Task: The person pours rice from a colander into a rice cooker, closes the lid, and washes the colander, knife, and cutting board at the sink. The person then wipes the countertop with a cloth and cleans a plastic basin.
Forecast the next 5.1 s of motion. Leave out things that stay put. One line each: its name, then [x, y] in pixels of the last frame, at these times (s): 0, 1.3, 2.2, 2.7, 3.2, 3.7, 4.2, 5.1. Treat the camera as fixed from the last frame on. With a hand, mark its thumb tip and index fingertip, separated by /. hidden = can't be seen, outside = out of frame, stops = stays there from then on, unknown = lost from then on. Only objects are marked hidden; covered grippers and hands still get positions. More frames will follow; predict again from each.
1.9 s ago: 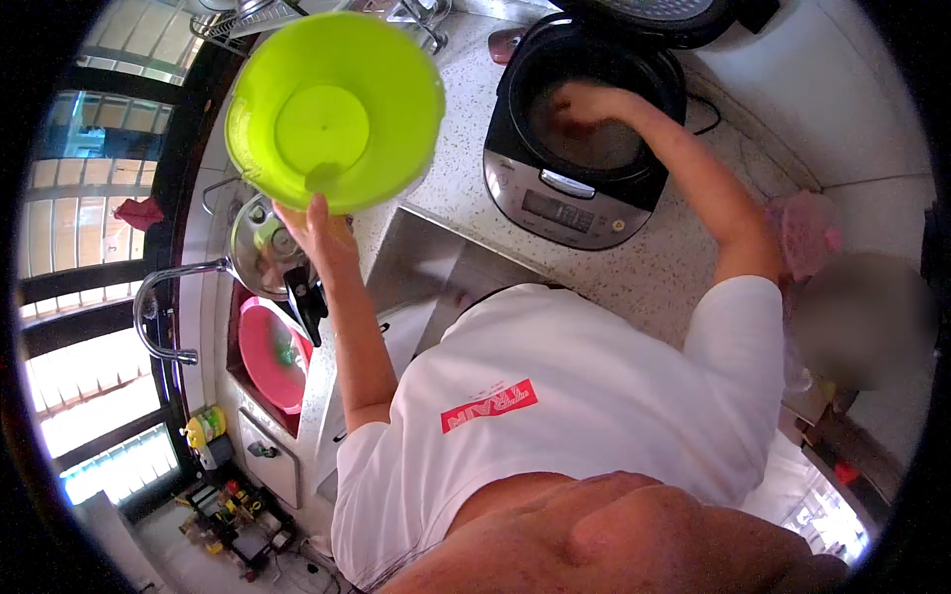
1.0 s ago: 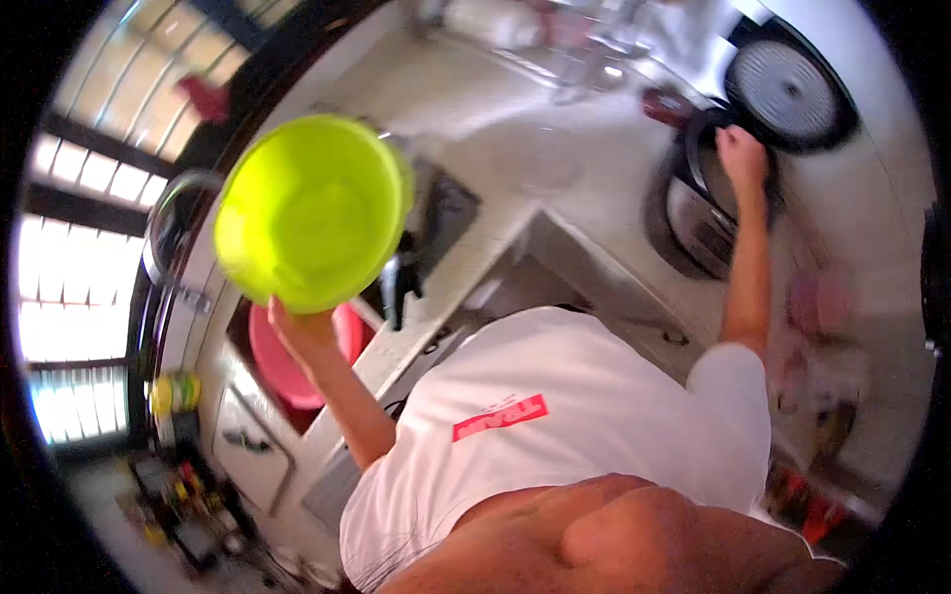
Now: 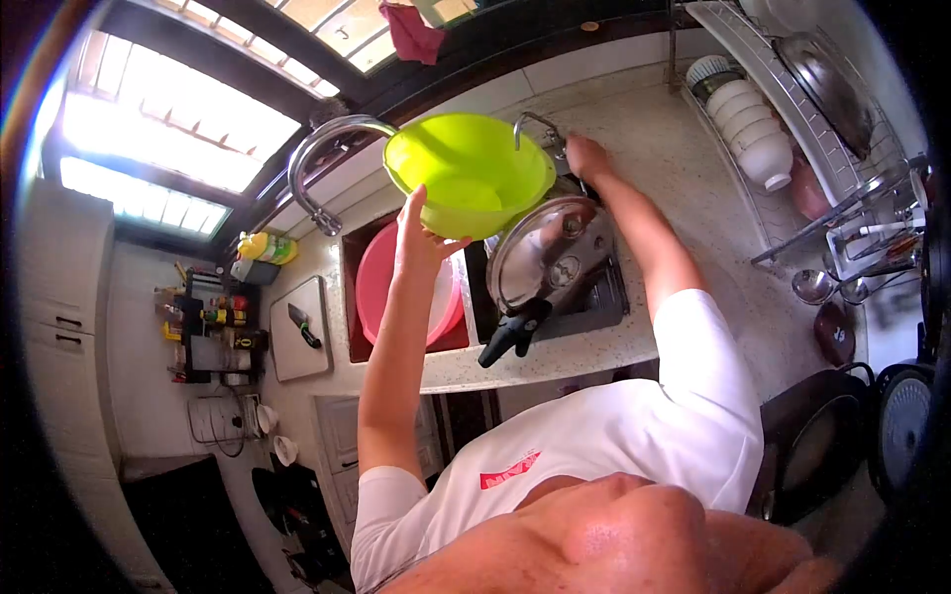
lime green plastic colander: [470, 174] [478, 170] [475, 173] [473, 173] [470, 175] [444, 195] [430, 193] [566, 322]
left hand: [419, 189]/[440, 190] [423, 190]/[448, 192] [420, 193]/[446, 196] [420, 195]/[437, 197] [420, 194]/[445, 196] [393, 219]/[416, 215] [377, 190]/[398, 186] [452, 305]/[518, 297]
right hand: [567, 149]/[572, 152] [571, 156]/[574, 134] [569, 160]/[574, 140] [568, 160]/[573, 139] [566, 157]/[567, 152] [574, 150]/[584, 161] [621, 195]/[624, 199] [727, 392]/[721, 369]

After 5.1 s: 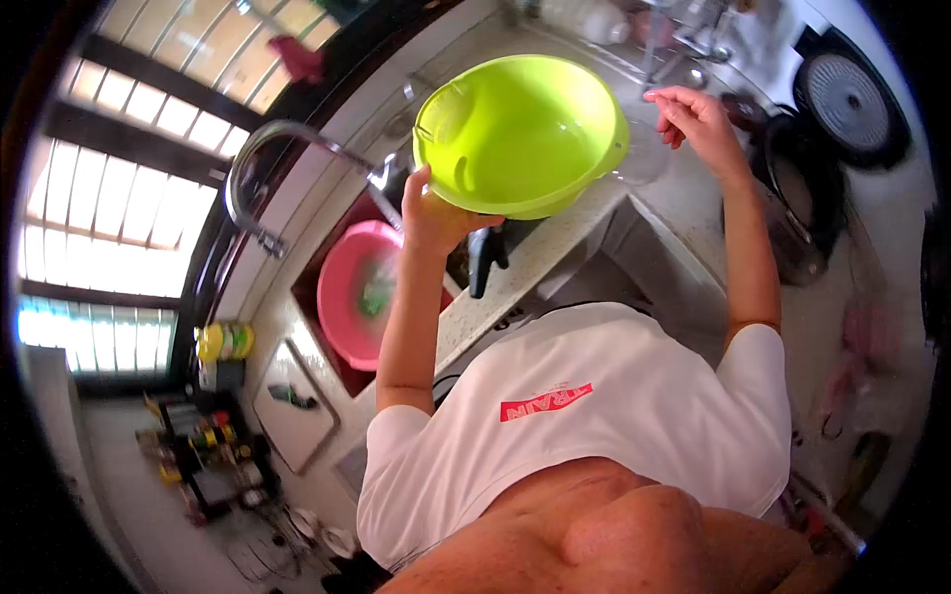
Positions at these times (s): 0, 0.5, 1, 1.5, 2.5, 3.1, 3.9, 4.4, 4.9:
lime green plastic colander: [520, 135] [748, 107] [820, 119] [829, 131] [746, 92] [671, 97] [771, 97] [835, 130] [814, 107]
left hand: [424, 166]/[473, 150] [696, 100]/[703, 104] [812, 131]/[777, 76] [821, 149]/[807, 80] [717, 101]/[699, 84] [618, 122]/[618, 111] [752, 111]/[710, 68] [821, 167]/[811, 88] [807, 158]/[783, 75]
right hand: [664, 100]/[649, 98] [817, 161]/[804, 155] [815, 165]/[805, 166] [806, 161]/[798, 168] [789, 211]/[778, 207] [795, 209]/[789, 205] [800, 202]/[796, 197] [807, 172]/[800, 175] [862, 120]/[863, 112]

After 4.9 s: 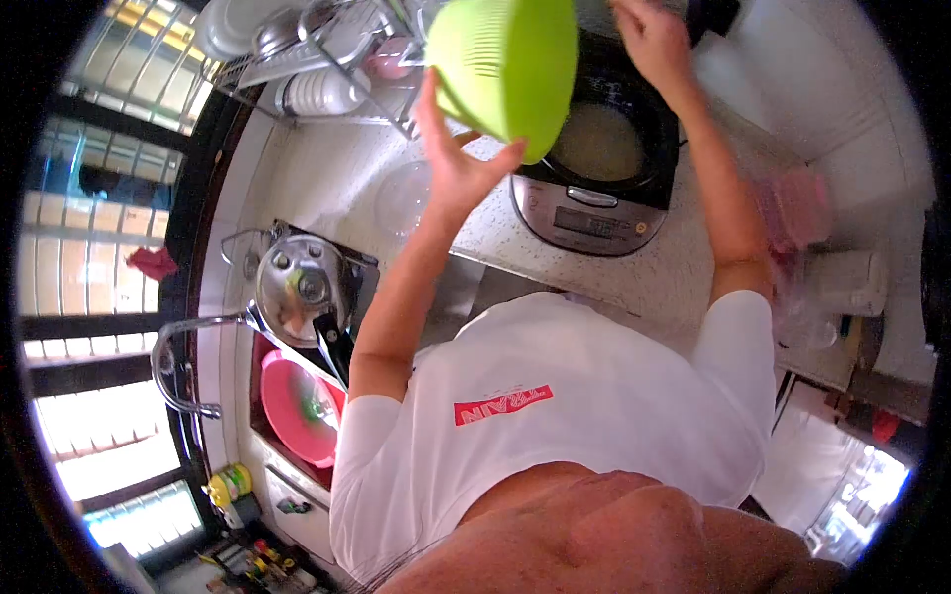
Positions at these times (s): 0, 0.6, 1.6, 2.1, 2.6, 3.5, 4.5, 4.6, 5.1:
lime green plastic colander: [502, 71] [211, 203] outside outside [246, 3] hidden [196, 427] [196, 427] hidden
hinged rice cooker lid: [617, 15] [605, 7] [588, 122] [603, 132] stops
left hand: [523, 141]/[435, 72] [374, 211]/[296, 174] [279, 18]/outside [283, 16]/outside [263, 26]/outside [299, 160]/[254, 154] [373, 471]/[365, 467] [370, 487]/[363, 483] [317, 521]/[318, 522]
right hand: [620, 12]/[619, 1] outside [595, 116]/[617, 94] [594, 117]/[612, 93] [593, 114]/[608, 90] [571, 122]/[582, 97] [362, 456]/[352, 451] [356, 471]/[347, 467] [309, 437]/[307, 431]

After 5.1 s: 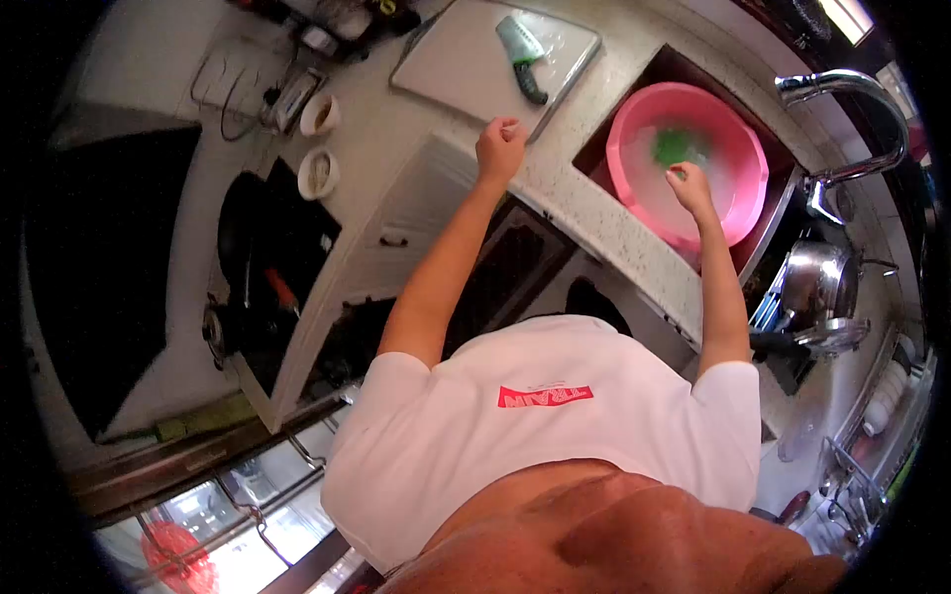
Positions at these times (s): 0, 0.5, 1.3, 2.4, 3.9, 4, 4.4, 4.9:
knife with black and green handle: [522, 58] [525, 58] [673, 152] [734, 128] [737, 125] [706, 132] [550, 41] [428, 39]
green scouring pad: [676, 147] [660, 172] [709, 153] [710, 196] stops
left hand: [528, 131]/[518, 124] [533, 79]/[523, 71] [656, 158]/[658, 156] [713, 126]/[734, 121] [725, 133]/[732, 116] [693, 140]/[706, 116] [532, 71]/[525, 55] [429, 64]/[412, 55]
right hand: [668, 177]/[671, 168] [666, 185]/[670, 186] [705, 166]/[708, 163] [756, 154]/[767, 149] [831, 208]/[830, 215] [832, 193]/[835, 202] [671, 126]/[682, 118] [565, 112]/[587, 90]

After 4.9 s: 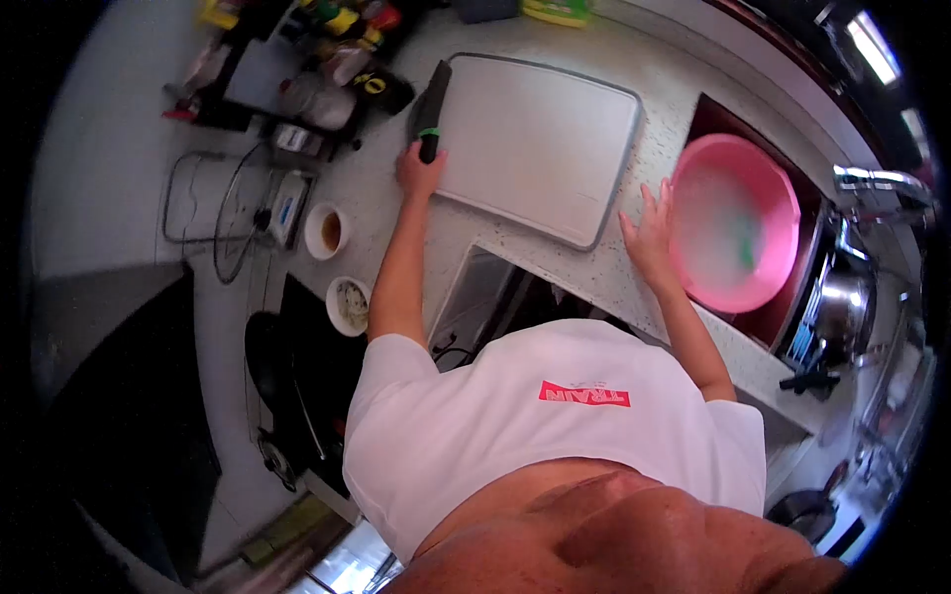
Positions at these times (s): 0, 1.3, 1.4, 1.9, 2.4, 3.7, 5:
knife with black and green handle: [431, 117] [464, 126] stops
green scouring pad: [746, 242] [746, 242] [746, 242] [754, 222] [764, 188] [729, 219] hidden
white cutting board with grey rim: [532, 147] [644, 168] [637, 165] [646, 195] [684, 200] [685, 202] [717, 191]
left hand: [443, 153]/[418, 142] [500, 144]/[474, 135] [531, 134]/[519, 135] [607, 162]/[605, 161] [713, 171]/[712, 168] [721, 179]/[723, 176] [760, 159]/[760, 188]
right hand: [626, 214]/[647, 187] [734, 234]/[726, 236] [731, 235]/[724, 238] [739, 233]/[739, 229] [750, 188]/[752, 181] [725, 244]/[724, 232] [833, 254]/[851, 251]

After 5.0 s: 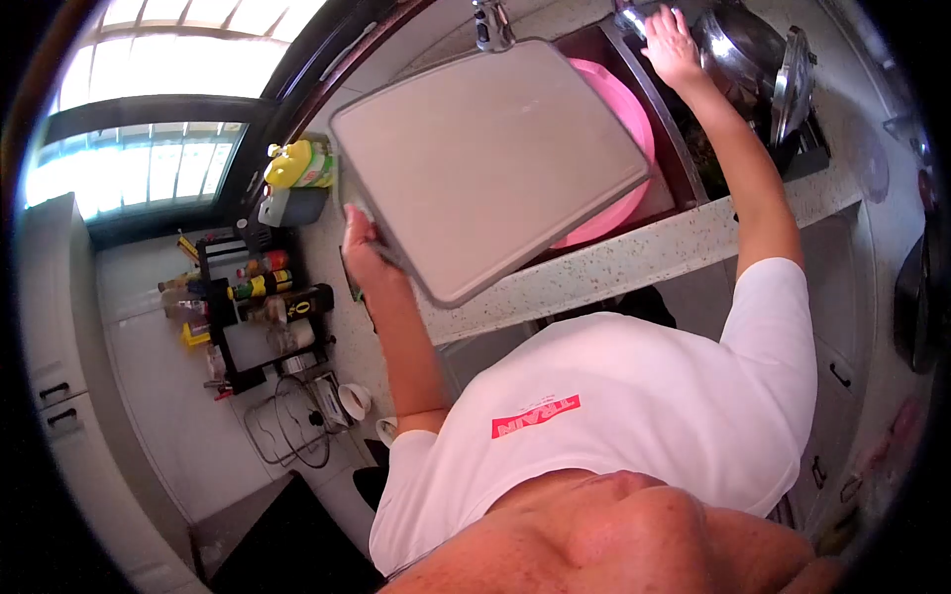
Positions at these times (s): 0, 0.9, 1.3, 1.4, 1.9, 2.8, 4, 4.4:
white cutting board with grey rim: [487, 166] [544, 149] [536, 152] [531, 151] [541, 150] [546, 145] [436, 183] [525, 178]
left hand: [352, 206]/[370, 218] [439, 187]/[456, 196] [442, 184]/[456, 191] [440, 183]/[454, 189] [442, 186]/[454, 190] [441, 185]/[452, 186] [346, 217]/[363, 217] [442, 257]/[429, 260]
right hand: [644, 51]/[652, 23] [470, 203]/[462, 166] [574, 97]/[581, 62] [545, 91]/[555, 57] [520, 225]/[500, 187] [483, 215]/[467, 185] [594, 78]/[593, 82] [652, 70]/[608, 72]

